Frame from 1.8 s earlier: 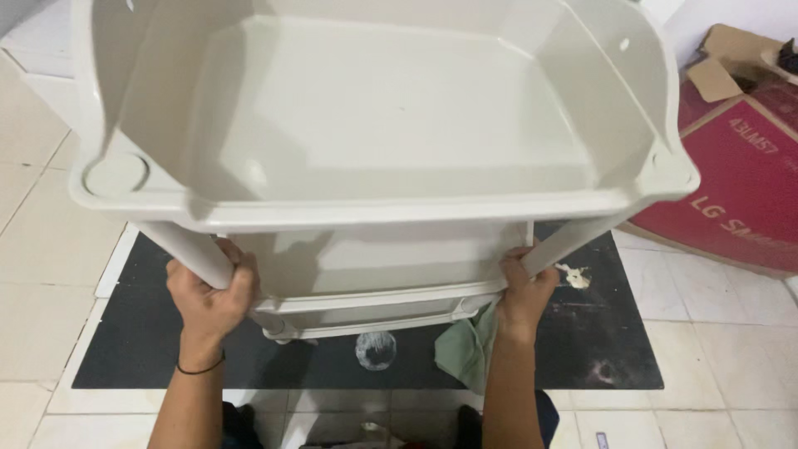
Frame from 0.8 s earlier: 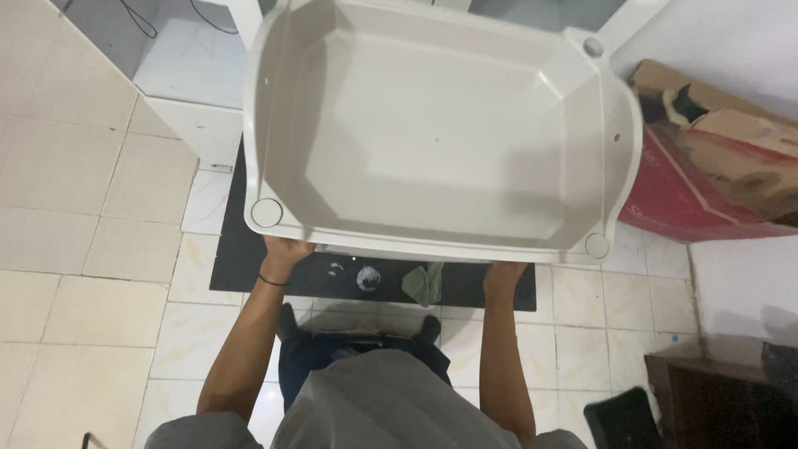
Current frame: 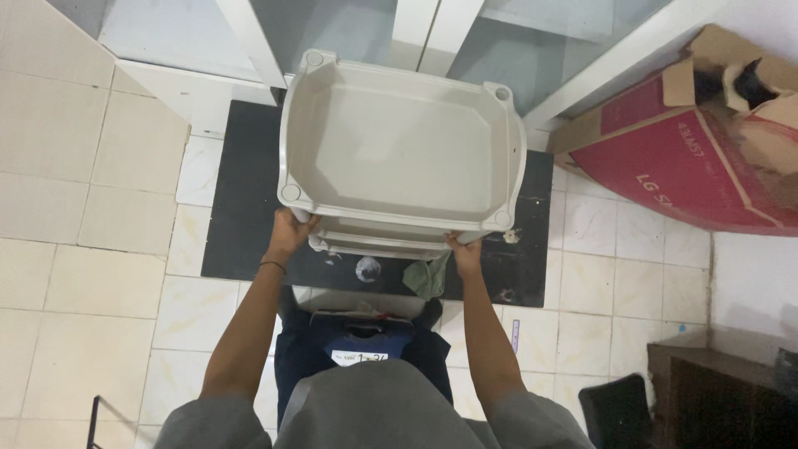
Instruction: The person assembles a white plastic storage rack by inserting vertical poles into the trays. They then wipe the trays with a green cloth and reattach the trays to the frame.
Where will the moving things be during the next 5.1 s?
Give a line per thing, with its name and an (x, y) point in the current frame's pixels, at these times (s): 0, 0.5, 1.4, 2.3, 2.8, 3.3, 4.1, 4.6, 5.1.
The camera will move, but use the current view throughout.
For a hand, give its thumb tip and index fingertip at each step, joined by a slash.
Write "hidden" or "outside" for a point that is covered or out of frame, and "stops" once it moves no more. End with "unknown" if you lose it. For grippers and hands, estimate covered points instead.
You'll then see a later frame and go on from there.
white plastic tiered storage rack: (399, 156) (394, 163) (406, 160) (412, 151) (407, 149) stops
green cloth: (425, 277) (425, 277) (400, 285) (341, 125) (372, 112) (389, 138) (338, 178) (421, 187) (417, 199)
left hand: (320, 212)/(314, 206) (314, 223)/(308, 207) (309, 217)/(309, 203) (317, 119)/(316, 103) (309, 127)/(313, 105) (307, 127)/(313, 105) (315, 108)/(317, 91) (318, 110)/(319, 94) (320, 115)/(318, 96)
right hand: (442, 224)/(452, 218) (446, 235)/(451, 221) (421, 267)/(407, 270) (350, 156)/(354, 129) (385, 144)/(389, 119) (401, 175)/(388, 135) (350, 204)/(339, 172) (423, 206)/(418, 191) (432, 220)/(414, 199)

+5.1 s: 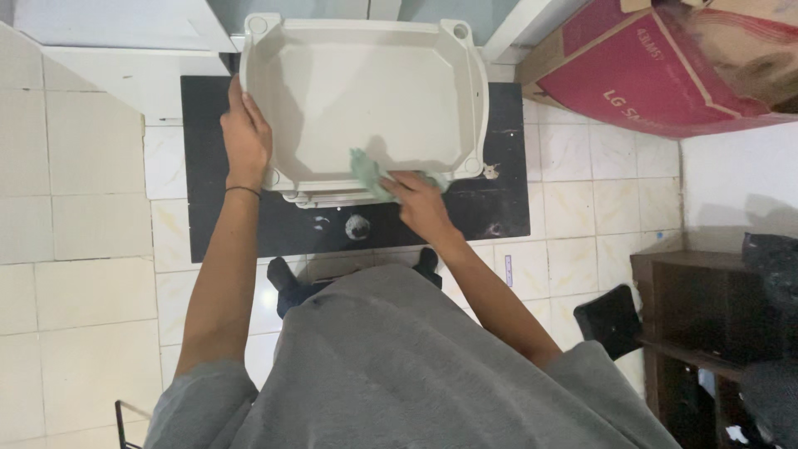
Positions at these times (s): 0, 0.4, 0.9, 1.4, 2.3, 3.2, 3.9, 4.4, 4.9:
white plastic tiered storage rack: (362, 110) (363, 117) (357, 114) (358, 110) (378, 123) (367, 117) (382, 120) (373, 121) (373, 121)
green cloth: (380, 176) (477, 152) (452, 134) (452, 153) (448, 52) (394, 57) (322, 95) (357, 140) (402, 174)
left hand: (246, 93)/(239, 69) (438, 153)/(441, 128) (451, 195)/(452, 174) (447, 198)/(452, 178) (286, 103)/(259, 66) (273, 109)/(252, 62) (282, 107)/(264, 66) (289, 92)/(269, 51) (361, 152)/(377, 121)
right hand: (407, 194)/(381, 174) (494, 137)/(506, 101) (459, 69)/(467, 35) (474, 114)/(493, 92) (471, 57)/(490, 5) (369, 62)/(350, 29) (344, 143)/(313, 111) (408, 168)/(370, 151) (447, 152)/(429, 130)

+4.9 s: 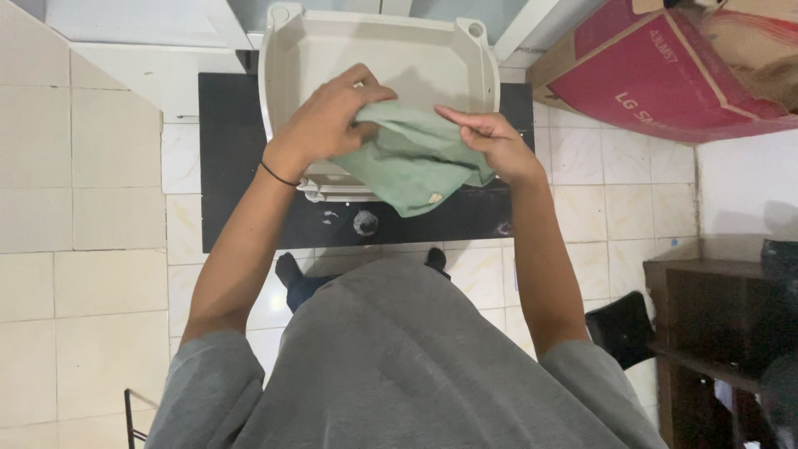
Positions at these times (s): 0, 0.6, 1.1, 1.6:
green cloth: (411, 156) (449, 254) (482, 257) (532, 185)
left hand: (371, 132)/(389, 100) (459, 245)/(464, 241) (469, 242)/(468, 237) (508, 194)/(520, 184)
right hand: (457, 135)/(440, 113) (474, 262)/(448, 206) (503, 268)/(507, 257) (557, 197)/(560, 193)

